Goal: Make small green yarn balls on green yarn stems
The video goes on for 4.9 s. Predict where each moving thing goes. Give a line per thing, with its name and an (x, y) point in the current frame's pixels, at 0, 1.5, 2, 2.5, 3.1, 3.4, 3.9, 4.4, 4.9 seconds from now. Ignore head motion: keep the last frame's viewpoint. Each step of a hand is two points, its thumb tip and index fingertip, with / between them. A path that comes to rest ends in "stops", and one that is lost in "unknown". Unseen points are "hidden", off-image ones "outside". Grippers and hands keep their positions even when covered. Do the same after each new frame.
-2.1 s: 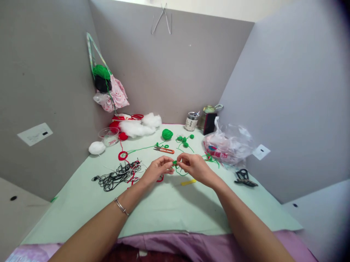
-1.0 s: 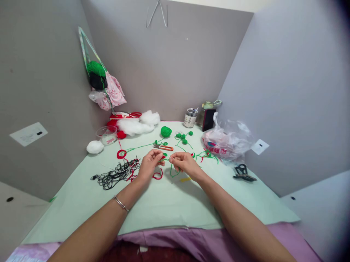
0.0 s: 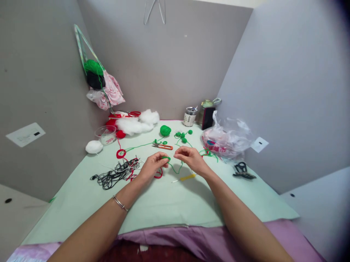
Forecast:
small green crocheted piece with yarn tail: (167, 159) (170, 159) (167, 157) (164, 155) (163, 154) (162, 153) (172, 162) stops
left hand: (169, 159)/(169, 158) (170, 160)/(169, 160) (169, 160)/(167, 161) (167, 157)/(163, 155) (165, 156)/(161, 154) (164, 155)/(161, 152) (172, 162)/(174, 163) (174, 163)/(174, 164) (170, 159)/(170, 164)
right hand: (174, 155)/(175, 157) (172, 161)/(170, 161) (169, 162)/(167, 163) (188, 141)/(189, 144) (208, 134)/(209, 137) (208, 134)/(209, 135) (177, 148)/(177, 148) (171, 152)/(170, 151) (174, 149)/(172, 149)

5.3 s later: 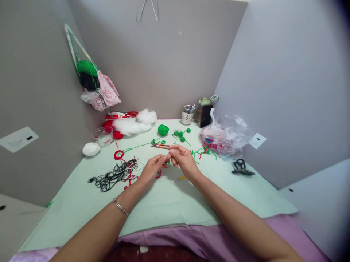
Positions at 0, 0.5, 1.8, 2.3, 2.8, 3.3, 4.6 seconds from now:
small green crocheted piece with yarn tail: (169, 162) (170, 162) (160, 152) (161, 155) (163, 156) stops
left hand: (167, 156)/(171, 161) (170, 162)/(170, 164) (161, 154)/(157, 153) (163, 157)/(159, 155) (166, 158)/(162, 155) (167, 159)/(162, 157) (166, 159)/(165, 158)
right hand: (171, 150)/(169, 149) (171, 150)/(169, 149) (164, 169)/(163, 172) (165, 160)/(166, 158) (171, 156)/(169, 157) (168, 156)/(165, 156) (169, 157)/(169, 156)

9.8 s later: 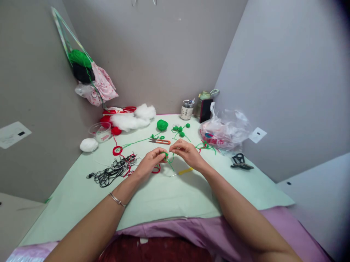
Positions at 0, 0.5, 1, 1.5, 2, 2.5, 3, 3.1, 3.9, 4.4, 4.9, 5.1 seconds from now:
right hand: (172, 150)/(169, 152) (169, 153)/(165, 152) (168, 152)/(167, 154) (194, 131)/(196, 134) (184, 141)/(182, 141) (175, 150)/(173, 152) (175, 152)/(172, 154) (175, 151)/(173, 154) (171, 154)/(166, 155) (170, 154)/(167, 154) (170, 157)/(163, 156) (169, 157)/(165, 158)

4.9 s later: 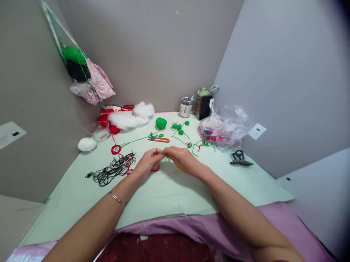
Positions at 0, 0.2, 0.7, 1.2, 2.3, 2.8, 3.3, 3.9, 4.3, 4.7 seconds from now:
right hand: (168, 155)/(162, 155) (167, 155)/(163, 157) (186, 131)/(186, 136) (181, 139)/(180, 141) (172, 151)/(170, 153) (170, 152)/(166, 152) (167, 154)/(165, 156) (204, 123)/(203, 126) (174, 148)/(172, 150) (174, 150)/(171, 153)

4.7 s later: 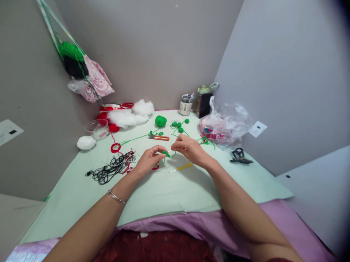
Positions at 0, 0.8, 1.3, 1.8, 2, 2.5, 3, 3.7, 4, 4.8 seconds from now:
right hand: (174, 148)/(171, 151) (173, 151)/(170, 153) (174, 149)/(171, 152) (174, 150)/(171, 153) (174, 149)/(171, 152) (174, 150)/(171, 153) (172, 152)/(169, 154) (167, 152)/(165, 154) (186, 130)/(186, 133) (175, 147)/(172, 149)

